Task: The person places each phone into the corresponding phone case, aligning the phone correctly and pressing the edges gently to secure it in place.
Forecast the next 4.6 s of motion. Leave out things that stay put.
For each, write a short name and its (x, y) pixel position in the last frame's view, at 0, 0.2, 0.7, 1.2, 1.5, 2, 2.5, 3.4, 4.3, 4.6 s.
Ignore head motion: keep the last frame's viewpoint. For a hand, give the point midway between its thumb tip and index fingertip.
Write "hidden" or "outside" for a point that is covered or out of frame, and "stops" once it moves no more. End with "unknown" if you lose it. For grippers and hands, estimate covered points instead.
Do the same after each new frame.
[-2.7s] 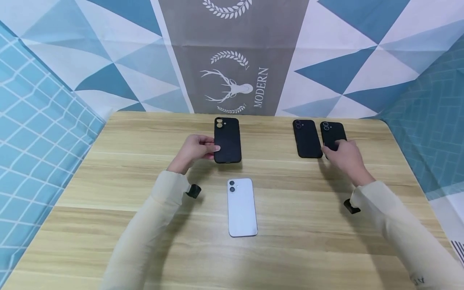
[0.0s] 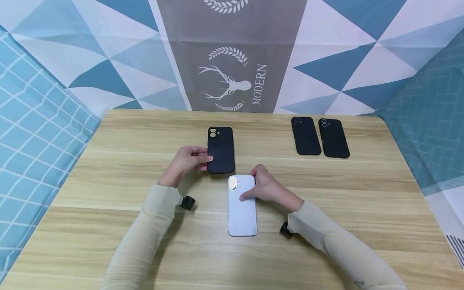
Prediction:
black phone case: (221, 150) (221, 150) (221, 150) (220, 150) (220, 150) (220, 149) (223, 150) (237, 169) (244, 176) (246, 177)
white smartphone: (242, 205) (243, 205) (242, 207) (243, 209) (244, 209) (243, 209) (248, 199) (254, 187) (260, 184) (260, 184)
left hand: (206, 156) (206, 156) (206, 156) (205, 156) (204, 156) (204, 155) (207, 157) (219, 175) (227, 182) (229, 183)
right hand: (242, 188) (243, 187) (244, 187) (242, 192) (243, 190) (243, 188) (250, 178) (257, 161) (261, 156) (260, 155)

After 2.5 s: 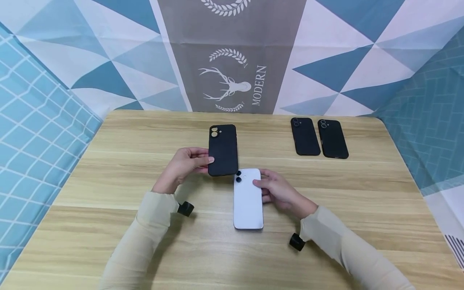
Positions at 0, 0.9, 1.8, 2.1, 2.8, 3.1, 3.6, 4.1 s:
black phone case: (223, 150) (237, 169) (244, 175) (245, 177) (247, 179) (247, 179) (248, 177) (251, 178)
white smartphone: (248, 199) (254, 186) (259, 183) (260, 184) (248, 181) stops
left hand: (207, 157) (219, 174) (227, 181) (228, 182) (230, 185) (231, 185) (231, 183) (234, 183)
right hand: (249, 178) (256, 161) (260, 156) (260, 155) (259, 155) (259, 155) (259, 154) (255, 159)

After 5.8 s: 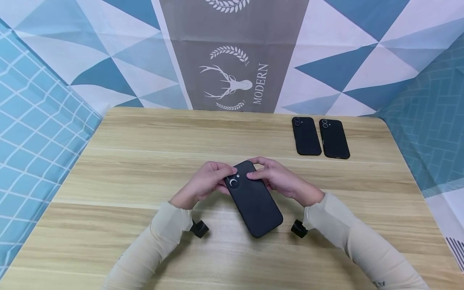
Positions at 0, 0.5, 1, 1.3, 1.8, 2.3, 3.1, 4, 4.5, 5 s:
black phone case: (254, 198) (248, 180) (240, 161) (239, 154) (241, 152) (242, 149) (239, 149) (241, 150) (243, 148) (237, 147)
white smartphone: (254, 198) (248, 180) (240, 161) (239, 154) (241, 152) (242, 149) (239, 149) (241, 150) (243, 148) (237, 147)
left hand: (234, 175) (221, 162) (209, 154) (207, 151) (210, 152) (211, 151) (208, 150) (208, 150) (219, 147) (249, 156)
right hand: (243, 170) (250, 167) (254, 171) (254, 175) (259, 168) (263, 165) (268, 163) (266, 166) (266, 165) (262, 165)

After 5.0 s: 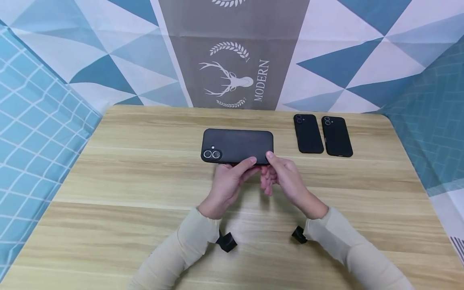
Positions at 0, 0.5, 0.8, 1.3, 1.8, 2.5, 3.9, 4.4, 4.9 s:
black phone case: (238, 147) (236, 147) (239, 148) (242, 148) (245, 144) (252, 162) (257, 184) (258, 160) (262, 148)
white smartphone: (238, 147) (236, 147) (239, 148) (242, 148) (245, 144) (252, 162) (257, 184) (258, 160) (262, 148)
left hand: (250, 155) (248, 154) (250, 155) (252, 154) (237, 149) (237, 159) (247, 174) (231, 154) (244, 166)
right hand: (263, 165) (263, 166) (265, 166) (265, 165) (264, 164) (267, 147) (278, 160) (285, 152) (287, 146)

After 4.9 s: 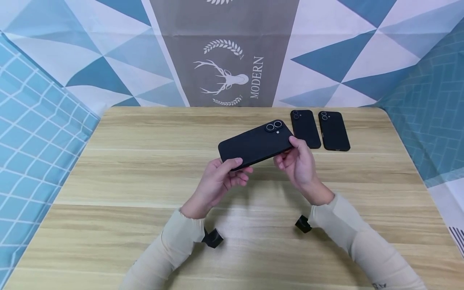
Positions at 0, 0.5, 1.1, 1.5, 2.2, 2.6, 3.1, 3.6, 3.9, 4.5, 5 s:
black phone case: (257, 145) (260, 143) (265, 138) (263, 138) (262, 137) (256, 131) (255, 138) (251, 141) (250, 141) (251, 134) (245, 130)
white smartphone: (257, 145) (260, 143) (265, 138) (263, 138) (262, 137) (256, 131) (255, 138) (251, 141) (250, 141) (251, 134) (245, 130)
left hand: (239, 163) (242, 162) (237, 158) (239, 159) (241, 161) (243, 160) (238, 156) (235, 155) (235, 153) (237, 145) (232, 140)
right hand: (282, 142) (254, 163) (258, 159) (248, 163) (249, 159) (258, 141) (262, 141) (259, 142) (260, 141) (259, 134) (252, 130)

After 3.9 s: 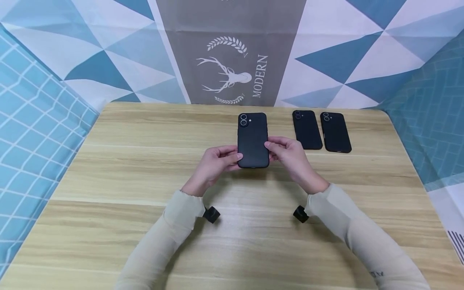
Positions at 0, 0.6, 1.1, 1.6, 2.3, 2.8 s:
black phone case: (253, 140) (253, 133) (247, 129) stops
white smartphone: (253, 140) (253, 133) (247, 129) stops
left hand: (238, 153) (239, 144) (234, 139) (233, 136) stops
right hand: (263, 141) (261, 134) (254, 129) stops

